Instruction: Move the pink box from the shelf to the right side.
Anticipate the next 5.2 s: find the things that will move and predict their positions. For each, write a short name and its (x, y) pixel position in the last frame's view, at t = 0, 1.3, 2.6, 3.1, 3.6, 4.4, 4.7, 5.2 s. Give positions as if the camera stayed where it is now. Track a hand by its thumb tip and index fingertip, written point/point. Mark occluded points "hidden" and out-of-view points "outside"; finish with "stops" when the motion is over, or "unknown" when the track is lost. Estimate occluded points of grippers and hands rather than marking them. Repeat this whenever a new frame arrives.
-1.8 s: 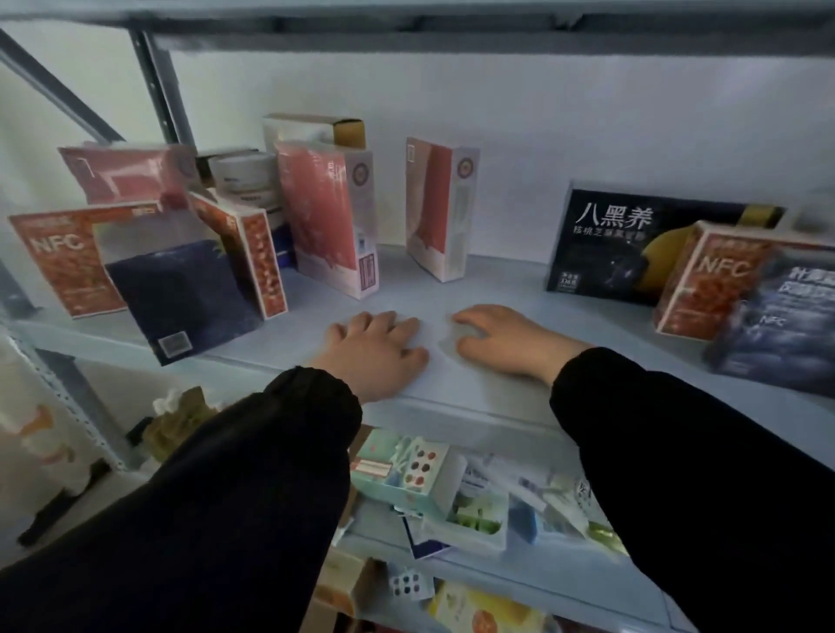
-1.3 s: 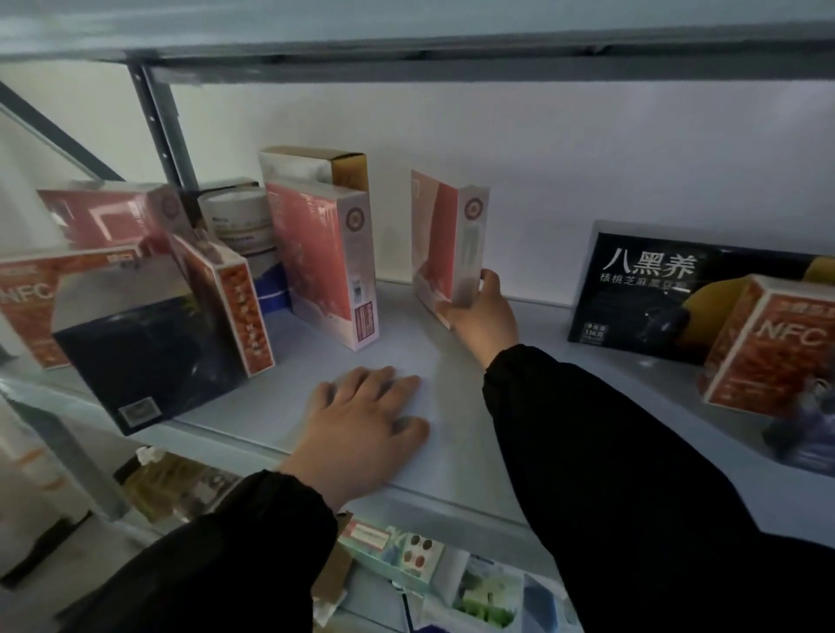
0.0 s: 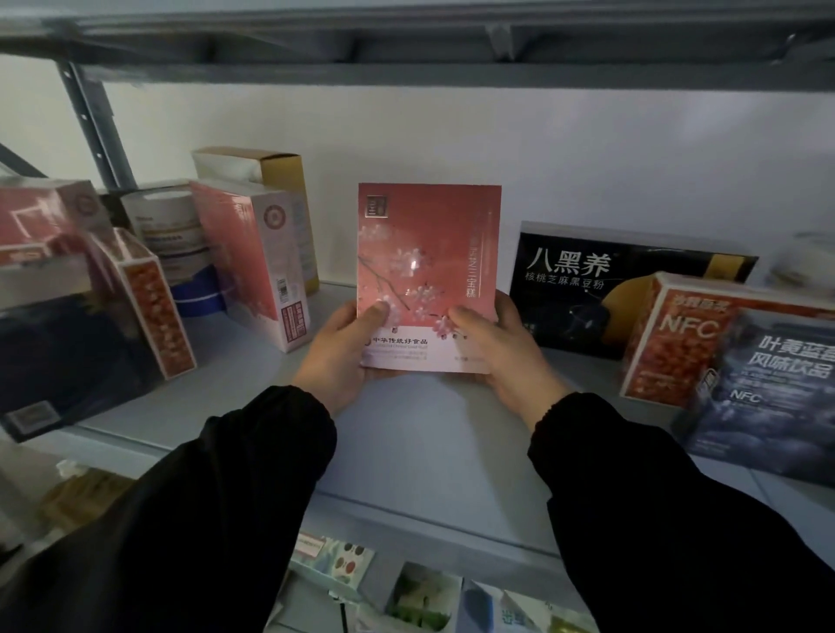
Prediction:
pink cherry blossom box: (427, 277) (407, 289) (398, 259) (386, 263) (417, 313) (411, 264) (415, 257) (415, 258)
left hand: (386, 305)/(388, 307) (420, 347)/(406, 310) (407, 337)/(372, 296) (416, 339)/(392, 292) (348, 279)/(403, 293) (395, 406)/(394, 359) (392, 406)/(393, 361) (374, 389)/(373, 357)
right hand: (445, 308)/(463, 287) (437, 307)/(438, 282) (467, 288)/(443, 278) (454, 320)/(435, 295) (423, 352)/(448, 296) (440, 321)/(458, 290) (442, 313)/(458, 288) (441, 325)/(463, 315)

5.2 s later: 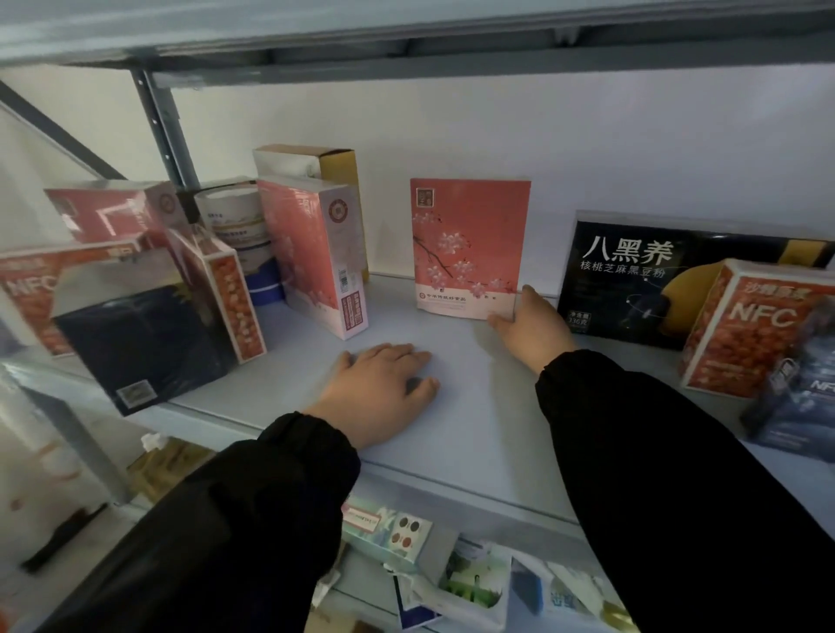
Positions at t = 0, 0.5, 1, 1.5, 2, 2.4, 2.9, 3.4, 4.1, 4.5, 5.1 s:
pink cherry blossom box: (314, 256) (314, 256) (317, 255) (378, 276) (410, 256) (426, 272) (394, 258) (401, 261) (400, 278) (396, 278) (421, 285)
left hand: (432, 375)/(427, 345) (359, 387)/(355, 353) (346, 385)/(347, 355) (341, 383)/(344, 354) (371, 309)/(367, 288) (385, 316)/(381, 298) (401, 315)/(367, 291) (418, 333)/(404, 306) (424, 335)/(415, 302) (414, 337)/(421, 312) (387, 318)/(391, 304)
right hand: (492, 314)/(513, 304) (413, 356)/(436, 341) (314, 315)/(339, 299) (395, 341)/(403, 319) (455, 315)/(443, 300) (451, 291)/(462, 288) (447, 283)/(441, 270) (430, 298)/(419, 306) (434, 292)/(411, 288) (437, 296)/(441, 262) (441, 307)/(484, 273)

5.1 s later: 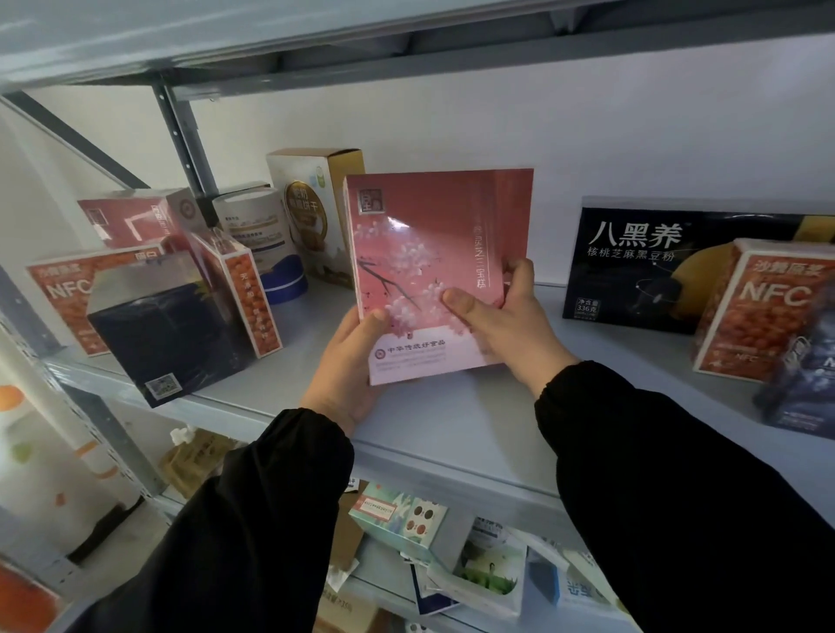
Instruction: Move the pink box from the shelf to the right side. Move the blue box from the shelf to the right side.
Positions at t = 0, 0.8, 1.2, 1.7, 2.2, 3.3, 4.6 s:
pink cherry blossom box: (427, 275) (393, 252) (392, 251) (395, 264) (462, 265) (469, 256) (469, 256)
left hand: (393, 307)/(399, 296) (376, 312)/(383, 294) (379, 314)/(383, 298) (381, 318)/(358, 298) (418, 354)/(407, 314) (386, 370)/(387, 354) (161, 333)/(95, 267)
right hand: (445, 295)/(489, 263) (454, 278)/(433, 266) (448, 291)/(428, 267) (420, 321)/(435, 268) (474, 303)/(507, 263) (429, 349)/(421, 304) (259, 391)/(263, 363)

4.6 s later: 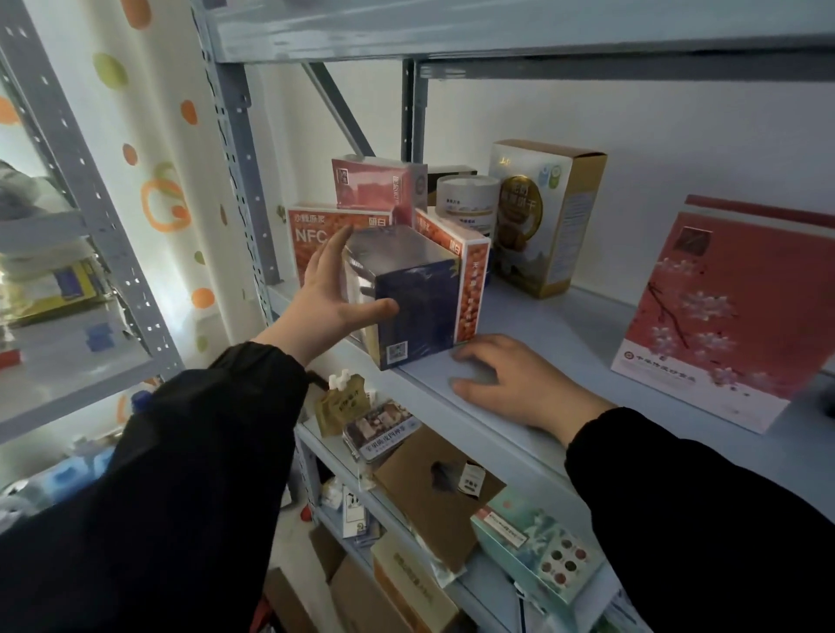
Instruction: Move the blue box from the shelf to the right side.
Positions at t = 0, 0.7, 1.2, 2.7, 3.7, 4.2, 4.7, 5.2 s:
dark blue box with yellow flowers: (402, 295) (400, 302) (436, 347) (591, 353) (571, 361) (582, 348) (572, 358) (571, 360)
left hand: (401, 304)/(353, 226) (389, 311)/(361, 253) (399, 316)/(390, 268) (566, 357)/(562, 352) (568, 340)/(551, 338) (516, 339)/(541, 341) (587, 382)/(595, 378) (499, 311)/(529, 329)
right hand: (452, 380)/(454, 352) (455, 379)/(456, 351) (504, 364)/(488, 321) (724, 372)/(727, 332) (708, 366)/(704, 349) (698, 378)/(666, 331) (707, 413)/(666, 344) (675, 400)/(701, 336)

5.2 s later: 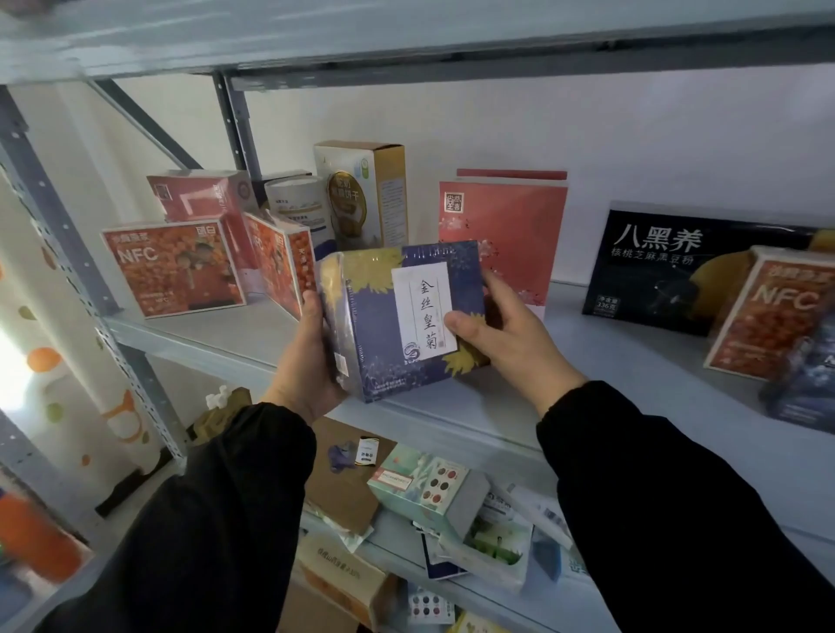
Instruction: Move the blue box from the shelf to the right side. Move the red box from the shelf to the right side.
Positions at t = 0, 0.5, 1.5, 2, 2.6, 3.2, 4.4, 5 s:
dark blue box with yellow flowers: (407, 318) (476, 358) (628, 318) (638, 315) stops
red-orange NFC juice box: (280, 264) (280, 264) (280, 264) (280, 264) (280, 264) (264, 263) (317, 263) (299, 255)
left hand: (315, 284)/(358, 298) (390, 331)/(392, 334) (510, 415)/(525, 367) (502, 407)/(496, 364) (295, 374)/(295, 339) (260, 347)/(275, 321) (306, 280)/(299, 275) (314, 292)/(315, 265)
right hand: (443, 318)/(458, 269) (462, 375)/(517, 291) (624, 349)/(650, 267) (557, 365)/(555, 278) (347, 382)/(357, 336) (275, 292)/(301, 270) (366, 272)/(367, 255) (311, 261)/(318, 262)

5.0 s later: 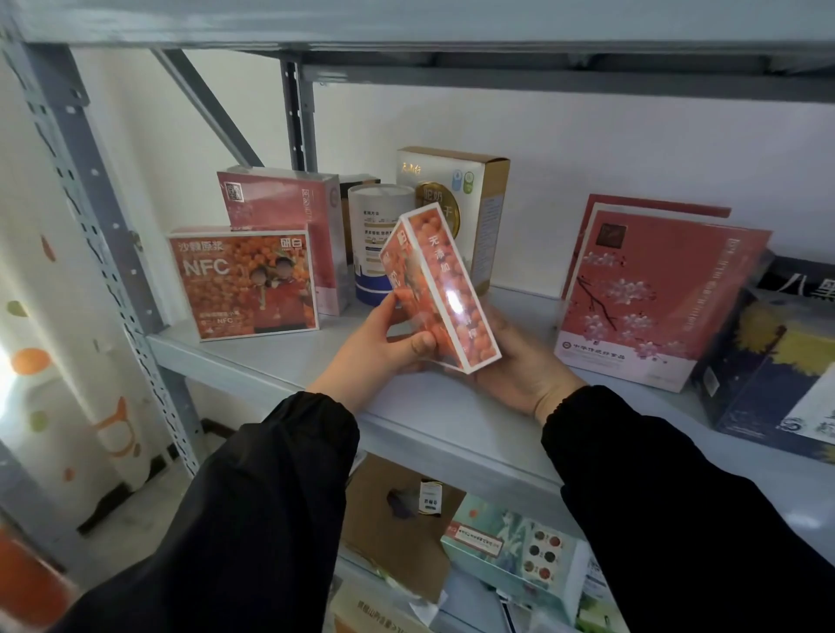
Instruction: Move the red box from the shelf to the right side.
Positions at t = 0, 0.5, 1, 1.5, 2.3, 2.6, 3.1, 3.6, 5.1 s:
red-orange NFC juice box: (440, 288) (442, 297) (443, 300) (440, 292) (438, 302) (439, 302) (442, 292) (443, 296) (465, 322)
left hand: (441, 331)/(425, 293) (440, 333)/(423, 287) (447, 333)/(436, 291) (360, 284)/(416, 297) (353, 283)/(405, 286) (358, 285)/(403, 283) (438, 322)/(404, 283) (435, 327)/(418, 291) (446, 344)/(438, 316)
right hand: (457, 297)/(431, 291) (465, 306)/(433, 279) (457, 320)/(451, 269) (447, 315)/(459, 299) (516, 277)/(465, 277) (505, 278)/(464, 283) (479, 280)/(452, 291) (445, 310)/(440, 287) (474, 348)/(494, 265)

